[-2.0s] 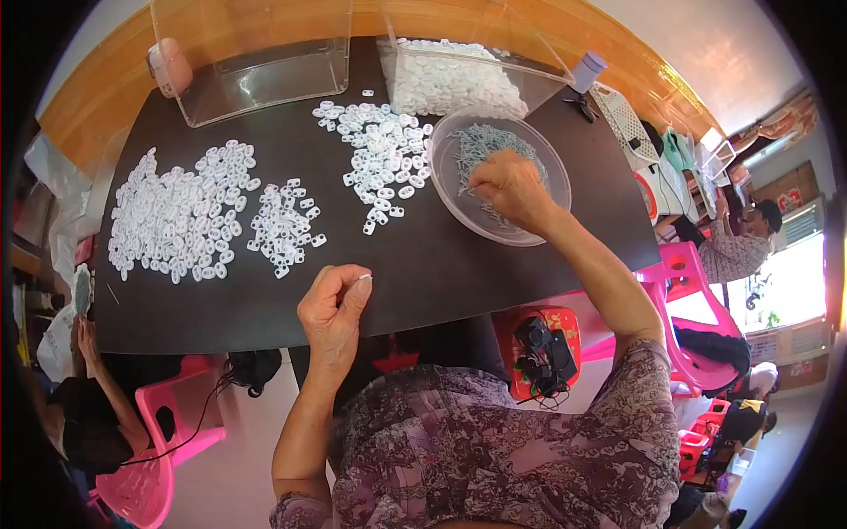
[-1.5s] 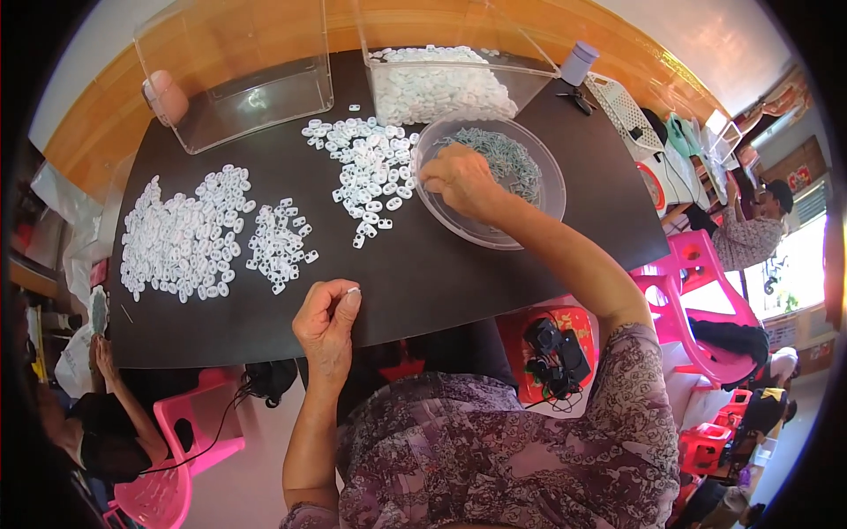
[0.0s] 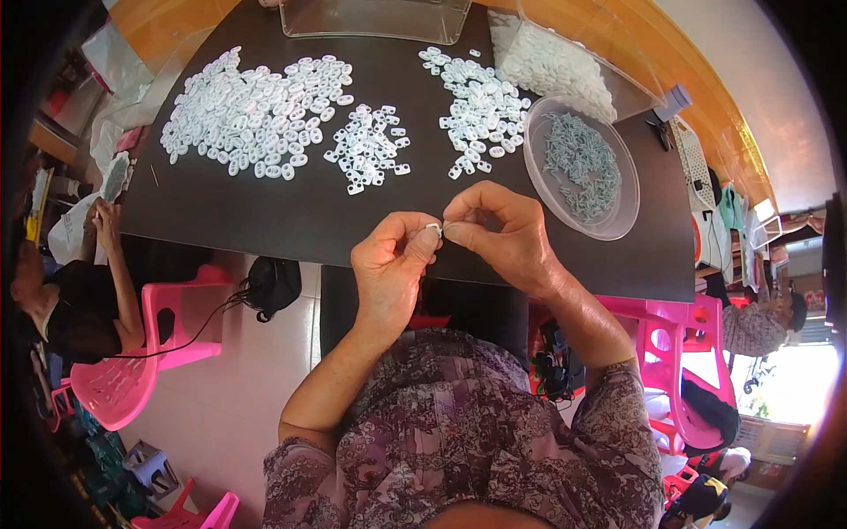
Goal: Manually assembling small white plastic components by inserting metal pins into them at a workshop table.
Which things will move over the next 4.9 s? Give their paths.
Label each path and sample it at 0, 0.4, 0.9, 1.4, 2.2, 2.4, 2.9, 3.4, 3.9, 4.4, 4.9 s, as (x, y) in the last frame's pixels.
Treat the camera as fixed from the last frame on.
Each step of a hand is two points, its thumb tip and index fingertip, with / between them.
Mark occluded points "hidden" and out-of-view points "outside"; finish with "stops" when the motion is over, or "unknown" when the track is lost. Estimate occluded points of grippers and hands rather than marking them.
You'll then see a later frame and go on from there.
small white rectangular plastic insert: (434, 229) (430, 230) (426, 231) (422, 234) (413, 223) (413, 222) (410, 223) (410, 222) (410, 222) (407, 218) (405, 214)
small grey pin: (442, 230) (438, 231) (433, 232) (428, 232) (424, 224) (424, 222) (420, 224) (421, 224) (421, 224) (418, 218) (416, 213)
white oval plastic shell: hidden hidden hidden hidden hidden hidden (484, 168) (477, 162) (469, 156) (465, 157) (440, 200)
left hand: (437, 228)/(440, 226) (432, 228)/(434, 227) (426, 230)/(430, 229) (423, 235)/(422, 234) (413, 223)/(416, 224) stops

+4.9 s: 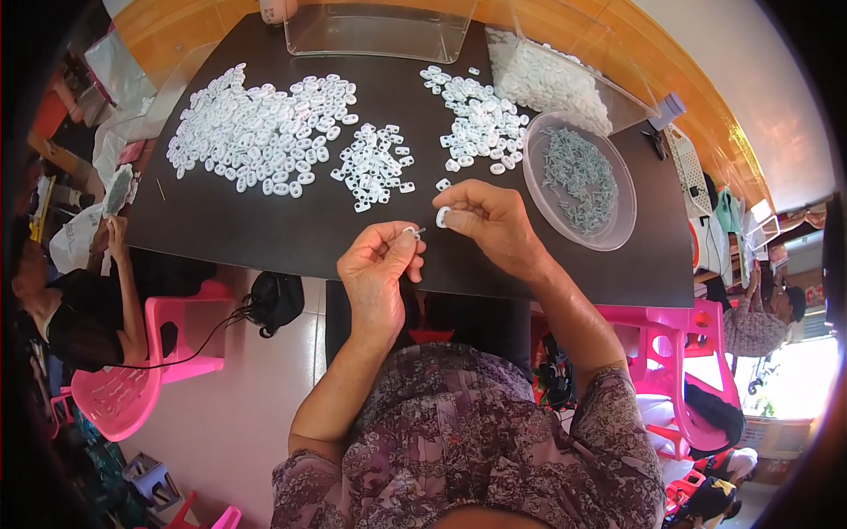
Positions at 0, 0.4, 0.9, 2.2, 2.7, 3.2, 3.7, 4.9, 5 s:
small white rectangular plastic insert: (410, 231) (416, 232) (422, 236) (418, 242) (422, 243) (428, 245) (428, 248) stops
white oval plastic shell: (443, 217) (435, 230) (444, 229) (432, 234) (428, 239) (428, 242) (430, 247) stops
left hand: (410, 231)/(415, 229) (415, 233)/(422, 231) (421, 239)/(423, 229) (418, 243)/(420, 236) (421, 243)/(424, 237) (426, 247)/(425, 223) (428, 251)/(428, 231) (417, 256)/(420, 234) (418, 256)/(421, 234)
right hand: (451, 217)/(442, 209) (438, 233)/(430, 222) (453, 228)/(444, 215) (440, 234)/(434, 222) (441, 240)/(433, 229) (446, 248)/(436, 235) (443, 246)/(437, 234) (429, 263)/(435, 239) (431, 262)/(437, 238)

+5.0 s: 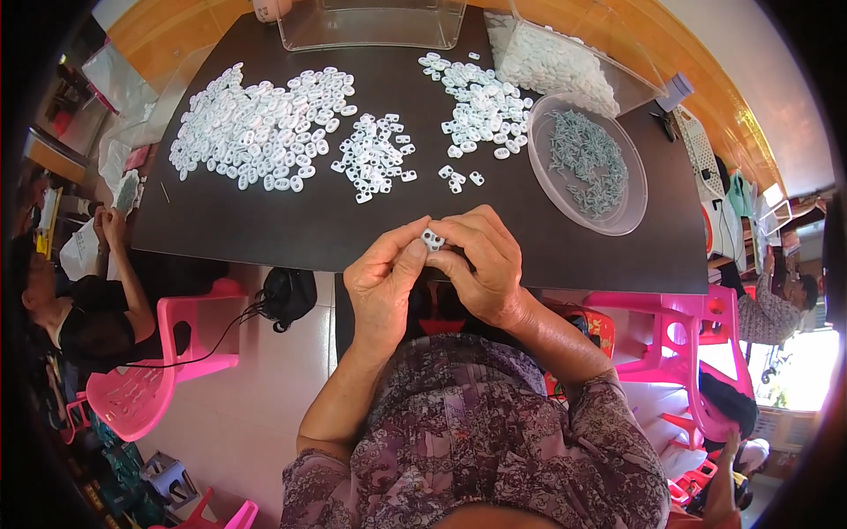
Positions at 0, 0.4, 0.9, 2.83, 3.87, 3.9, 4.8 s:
small white rectangular plastic insert: (433, 241) (432, 244) (428, 246) (424, 253) (419, 279) (420, 279) (534, 176)
white oval plastic shell: (433, 239) (432, 244) (428, 246) (424, 253) (419, 279) (420, 279) (534, 176)
left hand: (421, 245)/(423, 222) (419, 246)/(423, 224) (411, 248)/(418, 237) (412, 260)/(413, 232) (407, 289)/(407, 262) (408, 290)/(408, 263) (465, 207)/(481, 190)
right hand: (434, 251)/(438, 226) (429, 258)/(439, 229) (427, 253)/(435, 231) (431, 264)/(435, 236) (416, 281)/(425, 258) (418, 281)/(427, 259) (547, 179)/(548, 174)

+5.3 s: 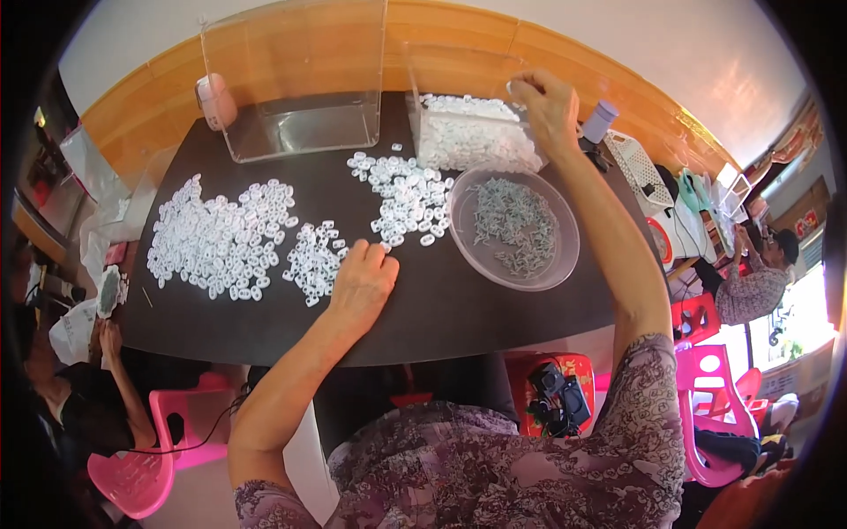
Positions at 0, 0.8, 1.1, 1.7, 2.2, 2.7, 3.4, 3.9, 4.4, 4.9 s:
small white rectangular plastic insert: hidden hidden hidden (371, 250) (347, 243) (351, 253) (394, 302) (379, 317) (375, 324) (373, 328)
small grey pin: hidden hidden hidden hidden hidden hidden (431, 280) (389, 315) (384, 322) (381, 327)
left hand: (380, 273)/(386, 271) (377, 266)/(377, 258) (351, 256)/(355, 250) (365, 252)/(363, 246) (343, 246)/(335, 244) (348, 257)/(347, 256) (392, 302)/(392, 296) (383, 322)/(382, 308) (376, 329)/(377, 320) (374, 332)/(375, 324)
right hand: (515, 85)/(519, 82) (459, 197)/(459, 193) (477, 217)/(477, 213) (484, 240)/(483, 235) (500, 237)/(501, 233) (486, 242)/(490, 241) (441, 286)/(438, 276) (400, 317)/(397, 310) (393, 328)/(388, 317) (390, 329)/(387, 319)

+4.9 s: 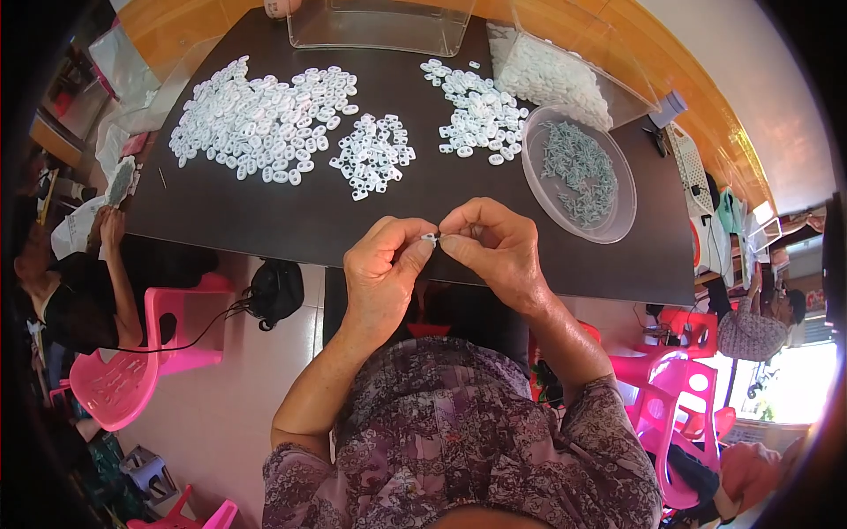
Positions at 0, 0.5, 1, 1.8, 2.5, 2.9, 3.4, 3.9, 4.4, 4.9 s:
white oval plastic shell: hidden hidden hidden hidden (463, 155) (461, 168) (452, 196) (445, 225) (441, 218) (434, 223)
left hand: (430, 242)/(432, 234) (431, 246)/(431, 238) (432, 251)/(433, 243) (433, 237)/(432, 229) (426, 233)/(428, 222) (425, 234)/(427, 223) (419, 230)/(421, 219) (425, 232)/(426, 220) (422, 237)/(422, 219) (423, 239)/(422, 225)
right hand: (447, 243)/(446, 231) (445, 244)/(443, 234) (442, 247)/(444, 240) (443, 234)/(442, 229) (475, 157)/(473, 155) (477, 169)/(470, 164) (455, 203)/(454, 187) (448, 210)/(439, 215) (450, 220)/(442, 207) (441, 224)/(434, 216)

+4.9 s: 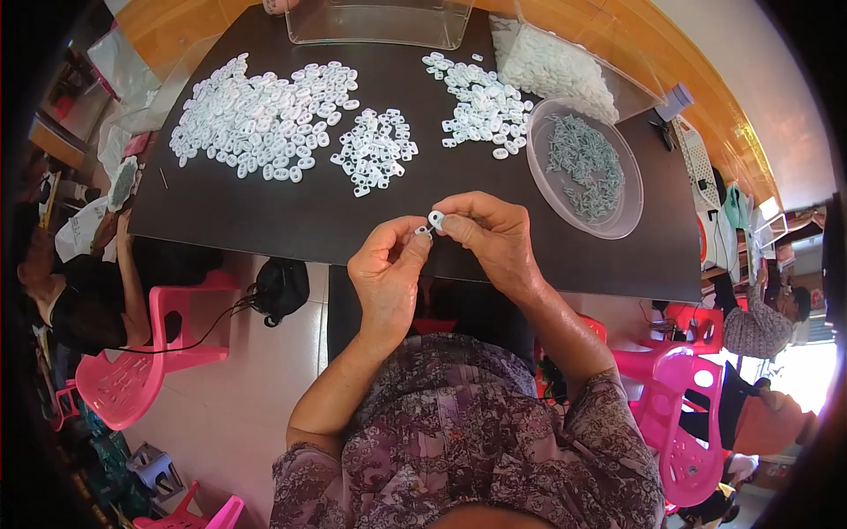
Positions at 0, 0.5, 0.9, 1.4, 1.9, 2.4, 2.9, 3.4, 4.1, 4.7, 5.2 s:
small white rectangular plastic insert: (422, 231) (425, 232) (433, 231) (441, 234) (436, 240) (427, 244) (430, 248) (434, 250) hidden hidden hidden
white oval plastic shell: (437, 220) (432, 225) (433, 229) (441, 231) (436, 239) (427, 244) (430, 248) (434, 250) hidden hidden hidden
left hand: (426, 236)/(425, 222) (428, 233)/(424, 213) (426, 233)/(427, 214) (430, 233)/(431, 215) (427, 243)/(427, 221) (419, 247)/(422, 230) (415, 253)/(422, 235) (416, 252)/(424, 248) (434, 154)/(463, 133) (429, 141)/(453, 128) (433, 143)/(449, 132)
right hand: (444, 221)/(437, 212) (445, 229)/(439, 220) (449, 234)/(440, 218) (447, 247)/(447, 218) (440, 256)/(443, 229) (435, 257)/(436, 230) (429, 258)/(436, 229) (435, 256)/(439, 237) (598, 74)/(602, 64) (583, 42)/(579, 38) (590, 44)/(591, 41)

